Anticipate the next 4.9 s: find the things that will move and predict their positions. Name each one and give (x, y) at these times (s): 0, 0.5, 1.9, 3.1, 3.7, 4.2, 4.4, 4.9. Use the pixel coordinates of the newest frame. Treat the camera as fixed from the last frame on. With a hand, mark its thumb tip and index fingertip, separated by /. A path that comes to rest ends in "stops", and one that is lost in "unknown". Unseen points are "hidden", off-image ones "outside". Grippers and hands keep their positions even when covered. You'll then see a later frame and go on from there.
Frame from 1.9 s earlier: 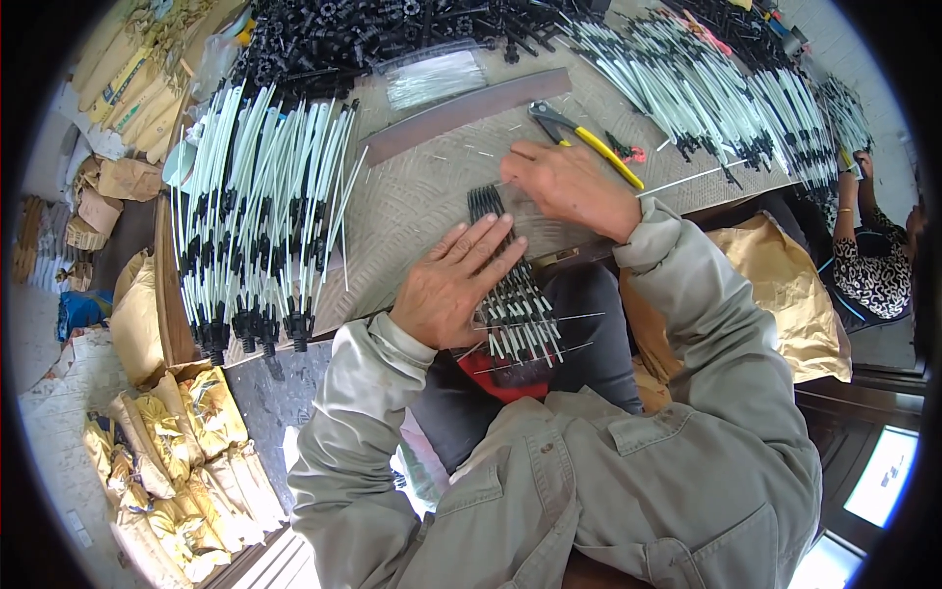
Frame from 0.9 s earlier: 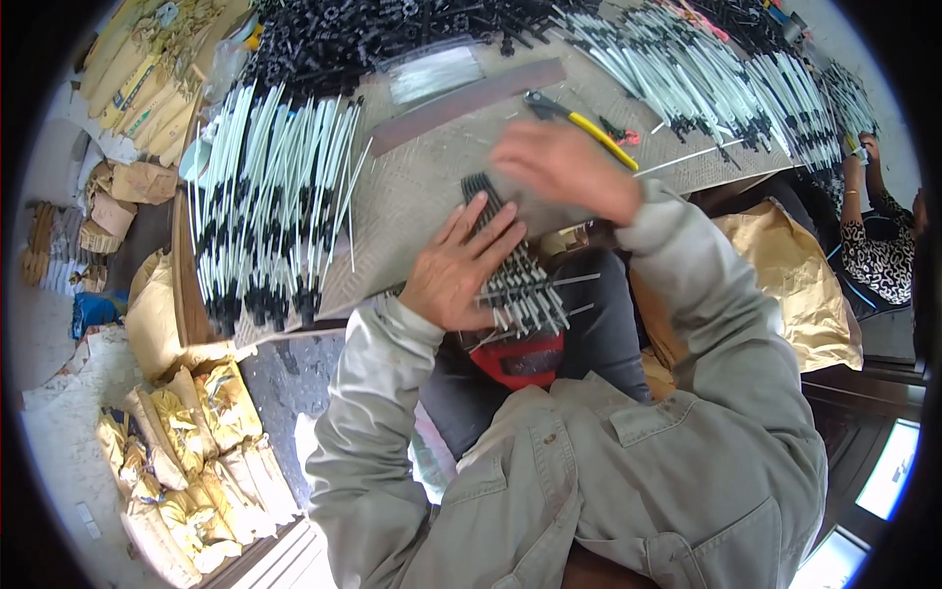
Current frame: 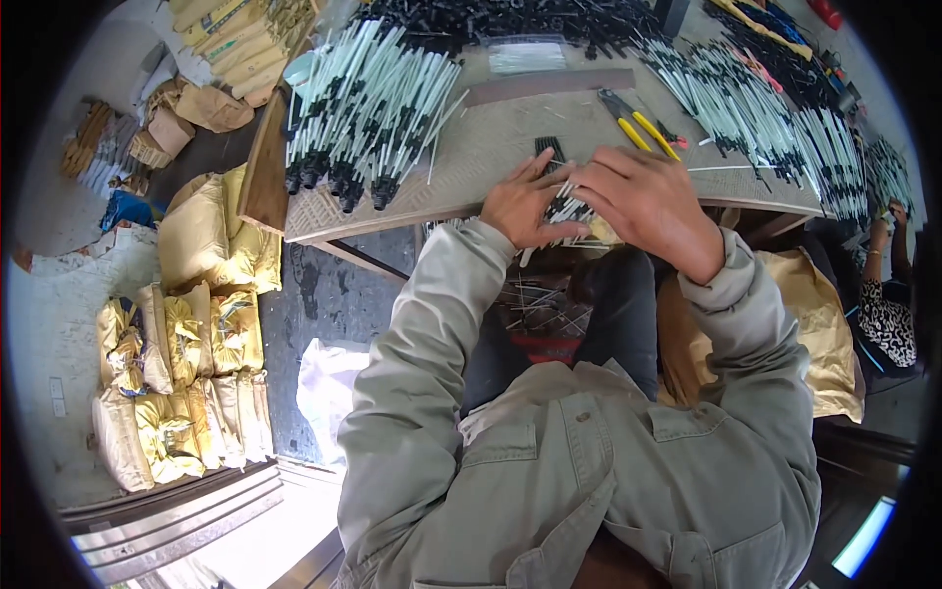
bundle of white umbrella ribs with black tips: (562, 206) (561, 208) (655, 285) (664, 300) (662, 322) (660, 318) (658, 310) (653, 298)
black plastic umbrella runner: hidden hidden hidden outside (580, 321) (572, 323) (569, 317) (571, 304)
left hand: (582, 236)/(571, 172) (565, 230)/(564, 185) (555, 145)/(557, 133) (595, 15)/outside (573, 327)/(575, 313) (566, 317)/(575, 310) (564, 315)/(568, 303) (564, 297)/(571, 286)
right hand: (594, 195)/(594, 181) (557, 244)/(557, 173) (649, 265)/(631, 264) (655, 282)/(638, 279) (653, 294)/(637, 289) (653, 289)/(641, 284) (650, 286)/(638, 281) (644, 288)/(631, 282)

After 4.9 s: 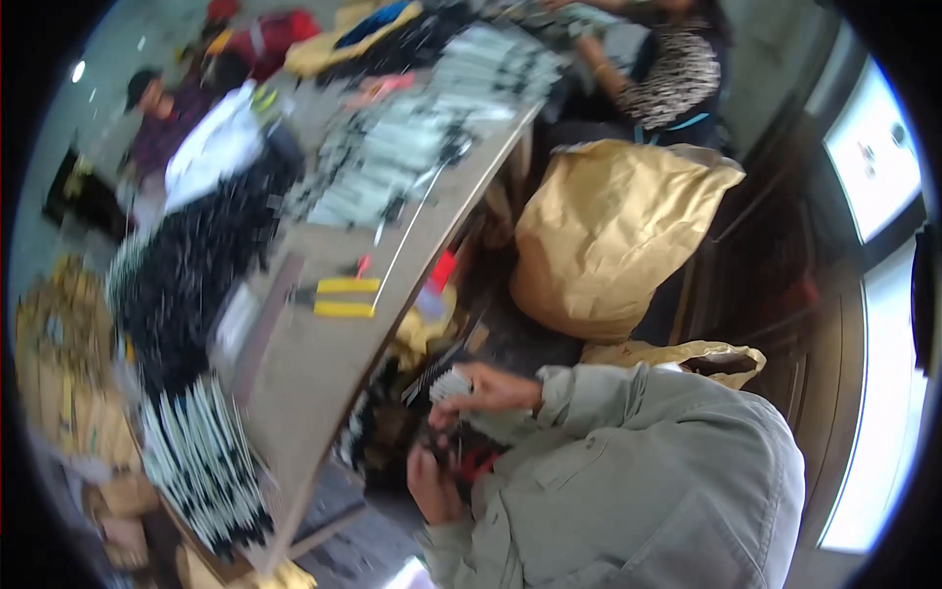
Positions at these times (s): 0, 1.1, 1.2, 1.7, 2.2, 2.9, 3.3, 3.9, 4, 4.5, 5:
bundle of white umbrella ribs with black tips: (464, 398) (451, 418) (450, 418) (449, 419) (452, 420) (454, 420) (455, 420) (454, 423) (455, 422) (452, 424) (454, 432)
black plastic umbrella runner: (436, 445) (381, 413) (380, 413) (387, 413) (389, 415) (393, 410) (394, 414) (396, 415) (395, 416) (393, 419) (397, 425)
left hand: (425, 449)/(424, 433) (364, 421)/(370, 402) (365, 422)/(370, 403) (368, 423)/(375, 402) (371, 425)/(377, 403) (408, 424)/(376, 407) (412, 428)/(381, 408) (414, 430)/(381, 415) (410, 428)/(379, 414) (397, 432)/(381, 413) (408, 438)/(386, 420)
right hand: (447, 404)/(439, 406) (430, 420)/(417, 418) (429, 420)/(416, 418) (428, 424)/(414, 421) (430, 426)/(413, 421) (431, 427)/(412, 414) (435, 430)/(414, 418) (433, 432)/(419, 427) (433, 434)/(419, 426) (432, 428)/(411, 412) (429, 425)/(414, 411)

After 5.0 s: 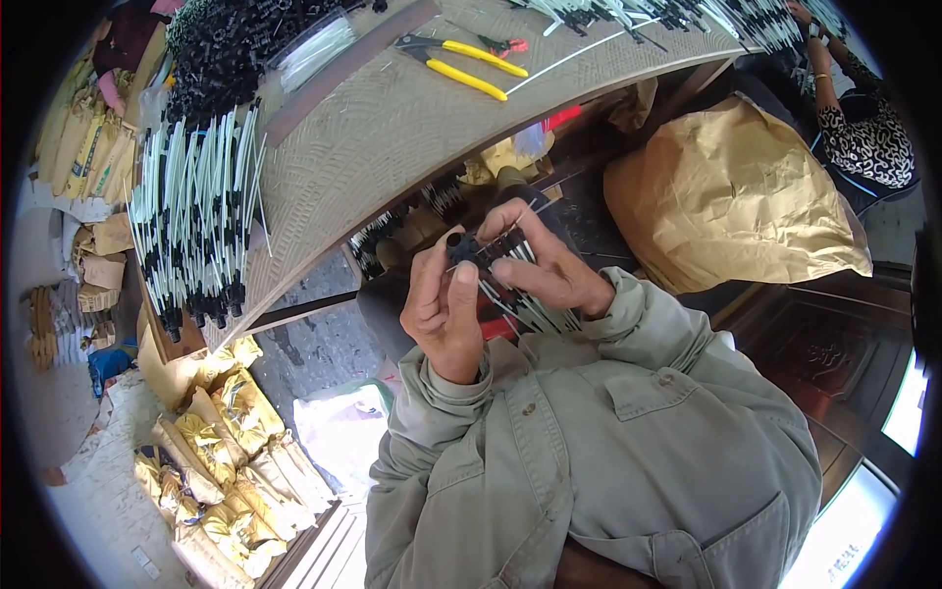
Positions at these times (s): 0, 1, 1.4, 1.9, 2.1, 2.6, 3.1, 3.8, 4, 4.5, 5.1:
bundle of white umbrella ribs with black tips: (524, 292) (530, 300) (542, 302) (539, 303) (535, 305) (528, 310) (524, 314) (530, 269) (514, 271) (496, 260) (497, 268)
black plastic umbrella runner: (461, 247) (477, 269) (486, 275) (475, 277) (471, 277) (469, 288) (473, 301) (480, 261) (447, 251) (439, 246) (444, 255)
left hand: (466, 270)/(450, 236) (469, 287)/(476, 247) (478, 293)/(484, 253) (461, 297)/(456, 256) (457, 298)/(457, 255) (458, 301)/(475, 270) (467, 321)/(482, 284) (491, 282)/(477, 236) (464, 266)/(445, 234) (456, 260)/(440, 231) (463, 274)/(442, 238)
right hand: (499, 268)/(490, 241) (512, 287)/(507, 267) (517, 294)/(515, 266) (519, 283)/(508, 265) (515, 277)/(504, 270) (505, 296)/(496, 287) (508, 308)/(496, 299) (505, 301)/(519, 268) (511, 308)/(510, 247) (488, 261)/(487, 250) (483, 278)/(478, 251)

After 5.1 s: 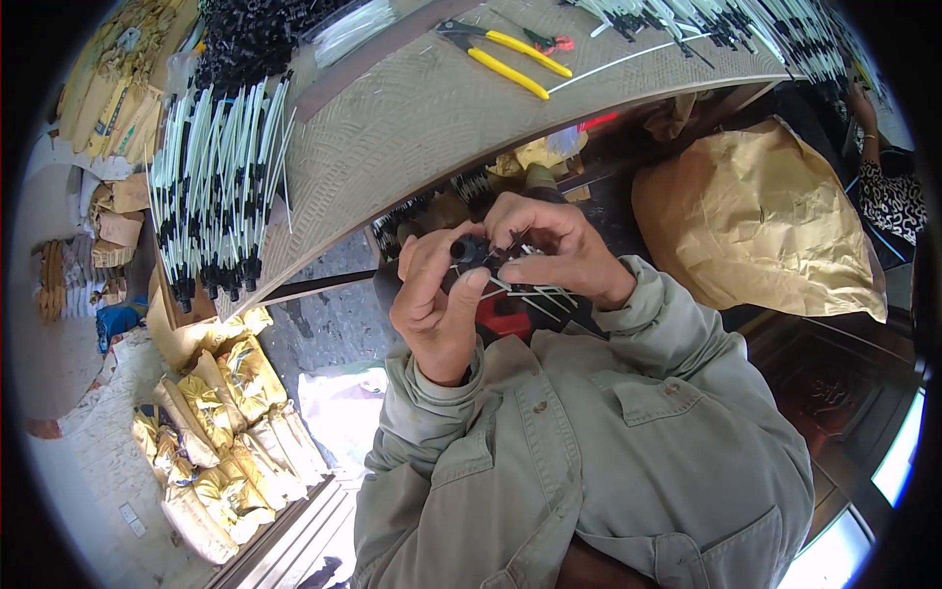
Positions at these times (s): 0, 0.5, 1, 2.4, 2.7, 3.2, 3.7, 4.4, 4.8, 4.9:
bundle of white umbrella ribs with black tips: (523, 272) (520, 279) (496, 267) (497, 269) (503, 274) (521, 285) (523, 274) (501, 293) stops
black plastic umbrella runner: (469, 253) (472, 268) (437, 261) (448, 272) (455, 279) (481, 287) (467, 294) (442, 296) (443, 296) (450, 294)
left hand: (487, 274)/(469, 235) (490, 287)/(476, 246) (456, 268)/(439, 238) (468, 282)/(453, 246) (480, 289)/(462, 250) (505, 300)/(489, 254) (492, 294)/(478, 260) (453, 306)/(449, 269) (452, 305)/(451, 267) (461, 305)/(456, 267)
right hand: (507, 281)/(505, 253) (508, 293)/(502, 263) (508, 306)/(506, 250) (513, 290)/(497, 255) (524, 289)/(502, 263) (536, 300)/(518, 293) (527, 312)/(508, 296) (515, 296)/(511, 284) stops

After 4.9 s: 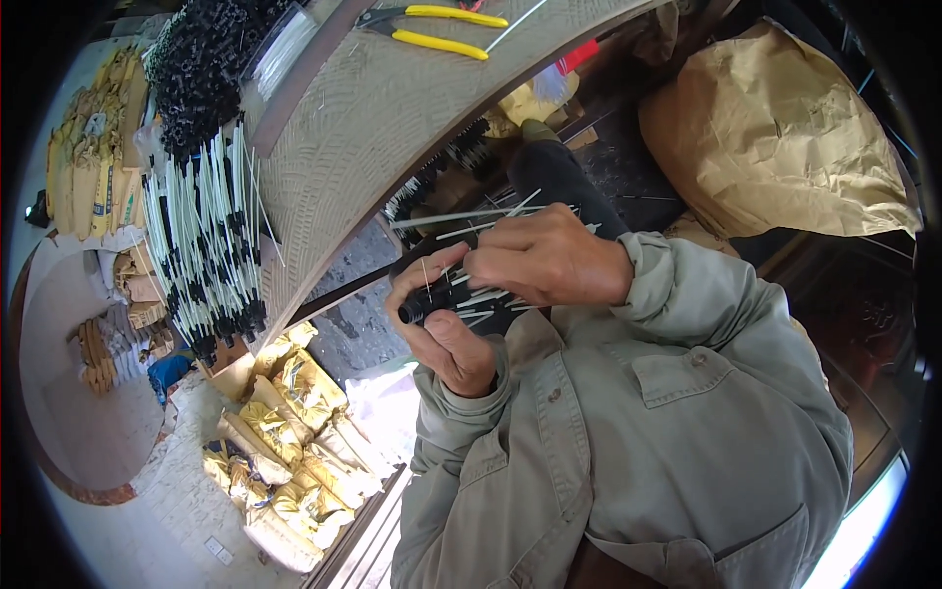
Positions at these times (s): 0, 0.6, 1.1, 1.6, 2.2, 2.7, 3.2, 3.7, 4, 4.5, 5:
bundle of white umbrella ribs with black tips: (480, 287) (511, 284) (535, 291) (534, 310) (382, 364) (365, 367) hidden hidden hidden hidden hidden
black plastic umbrella runner: (421, 305) (454, 321) (465, 327) (471, 355) (374, 370) (359, 375) (372, 376) (375, 374) (372, 371) (382, 374) (409, 386)
yellow-handled cutting pliers: (424, 27) (424, 27) (424, 27) (424, 27) (399, 26) (385, 245) (399, 321) (397, 292) (387, 288) (417, 308) (480, 343)
left hand: (429, 317)/(426, 272) (488, 286)/(460, 280) (509, 287)/(472, 298) (507, 318)/(470, 332) (389, 347)/(363, 353) (368, 350)/(343, 359) (389, 358)/(352, 358) (388, 356)/(358, 360) (386, 352)/(351, 354) (397, 368)/(355, 342) (456, 391)/(414, 350)
right hand: (497, 281)/(497, 277) (533, 298)/(518, 283) (550, 221)/(552, 228) (499, 265)/(494, 278) (425, 36)/(445, 13) (424, 276)/(411, 264) (431, 291)/(393, 285) (384, 259)/(376, 266) (366, 256)/(354, 269) (449, 302)/(424, 279) (487, 335)/(508, 337)

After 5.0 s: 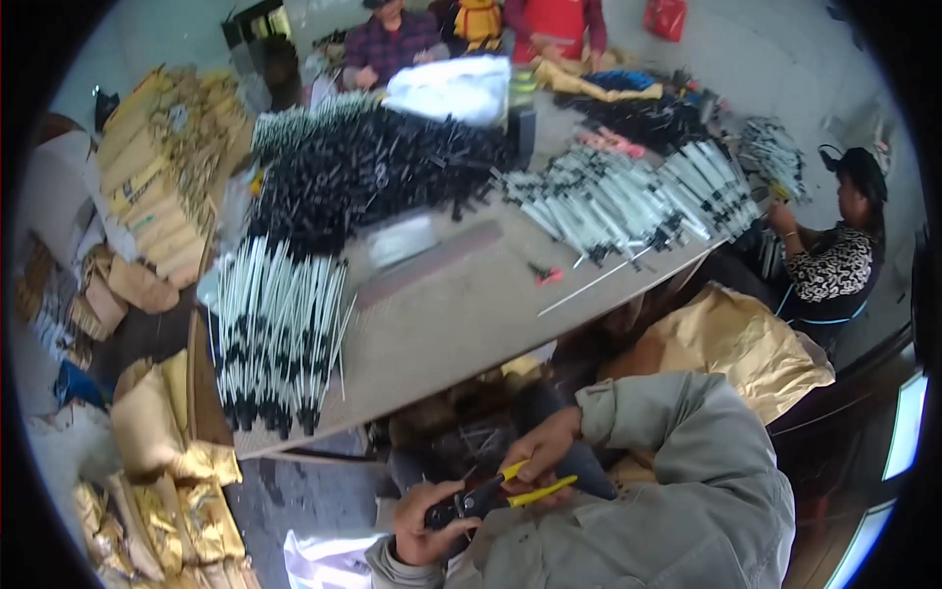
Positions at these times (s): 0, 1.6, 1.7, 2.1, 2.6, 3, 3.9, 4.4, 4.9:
black plastic umbrella runner: (442, 515) (421, 503) (423, 502) (421, 502) (419, 500) (407, 508) (433, 516) (442, 528) (435, 514)
yellow-handled cutting pliers: (509, 490) (487, 468) (488, 464) (483, 467) (481, 463) (480, 202) (448, 457) (454, 467) (457, 458)
left hand: (483, 524)/(456, 487) (470, 518)/(437, 477) (472, 515)/(437, 475) (471, 507)/(432, 471) (456, 501)/(429, 473) (445, 505)/(399, 463) (473, 515)/(427, 474) (478, 522)/(435, 484) (495, 552)/(369, 497)
right hand: (521, 481)/(523, 493) (521, 454)/(493, 441) (521, 447)/(493, 434) (510, 462)/(499, 449) (507, 463)/(505, 450) (470, 290)/(470, 303) (450, 494)/(446, 485) (451, 506)/(450, 495) (454, 499)/(450, 493)

